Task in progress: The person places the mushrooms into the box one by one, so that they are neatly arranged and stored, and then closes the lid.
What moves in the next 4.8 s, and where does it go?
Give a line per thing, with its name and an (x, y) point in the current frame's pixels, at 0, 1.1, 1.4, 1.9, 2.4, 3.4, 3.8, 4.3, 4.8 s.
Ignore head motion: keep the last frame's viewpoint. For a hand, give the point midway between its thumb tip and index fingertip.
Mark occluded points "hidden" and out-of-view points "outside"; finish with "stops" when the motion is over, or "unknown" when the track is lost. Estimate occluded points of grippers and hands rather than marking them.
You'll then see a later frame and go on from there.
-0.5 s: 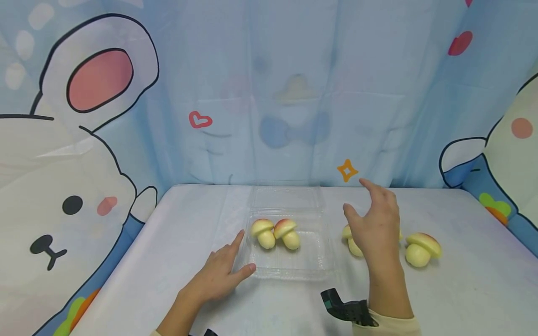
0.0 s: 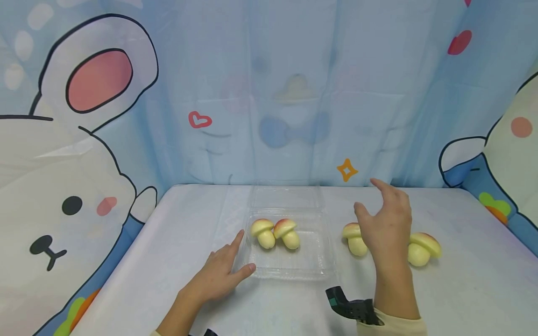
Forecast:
yellow toy mushroom with reddish cap: (423, 249) (423, 249) (423, 249) (423, 249) (423, 249) (418, 247) (422, 244) (429, 237) (423, 227)
right hand: (379, 190) (423, 201) (434, 206) (443, 220) (437, 233) (435, 239) (441, 236) (446, 231) (437, 218)

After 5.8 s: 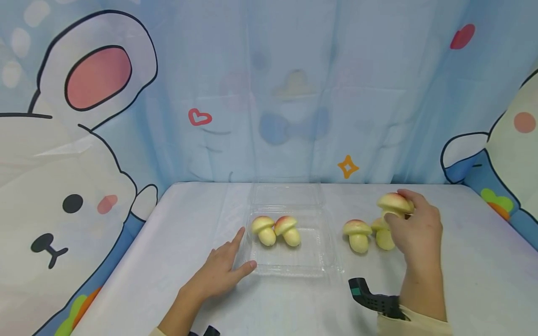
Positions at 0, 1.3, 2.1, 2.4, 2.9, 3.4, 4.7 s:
yellow toy mushroom with reddish cap: (394, 207) (369, 203) (351, 205) (341, 206) (326, 210) (317, 215) (306, 225)
right hand: (409, 202) (382, 199) (363, 200) (352, 201) (338, 206) (330, 209) (323, 220)

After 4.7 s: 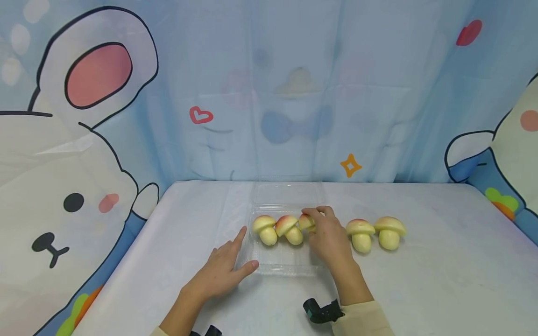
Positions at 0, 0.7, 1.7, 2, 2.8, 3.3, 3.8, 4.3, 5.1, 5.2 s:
right hand: (325, 219) (323, 219) (328, 222) (327, 222) (333, 208) (353, 198) (370, 193) (401, 193) (419, 203) (419, 206)

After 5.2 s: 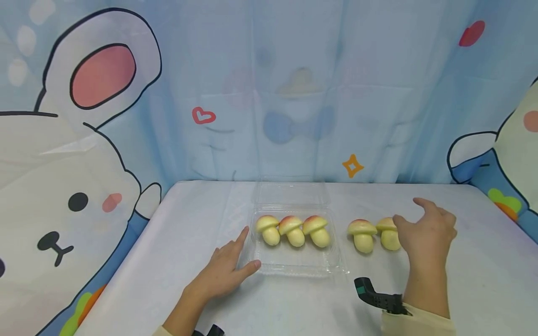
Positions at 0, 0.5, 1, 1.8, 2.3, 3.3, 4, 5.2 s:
yellow toy mushroom with reddish cap: (388, 233) (388, 233) (387, 233) (387, 232) (388, 231) (391, 219) (383, 209) (359, 205)
right hand: (421, 207) (415, 218) (412, 225) (409, 224) (411, 223) (412, 210) (402, 202) (378, 198)

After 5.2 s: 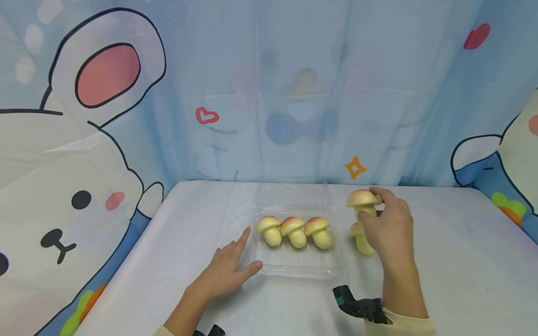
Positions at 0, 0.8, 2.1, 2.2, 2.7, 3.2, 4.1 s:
yellow toy mushroom with reddish cap: (363, 204) (350, 206) (325, 211) (322, 211) (309, 217) (300, 222) (290, 234)
right hand: (380, 200) (365, 201) (340, 207) (337, 207) (326, 212) (317, 217) (306, 231)

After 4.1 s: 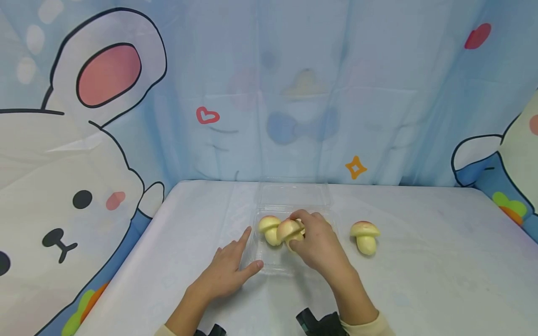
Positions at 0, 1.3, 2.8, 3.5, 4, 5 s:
yellow toy mushroom with reddish cap: (291, 233) (281, 248) (287, 254) stops
right hand: (307, 230) (298, 244) (301, 234) (322, 211) (336, 204) (366, 200)

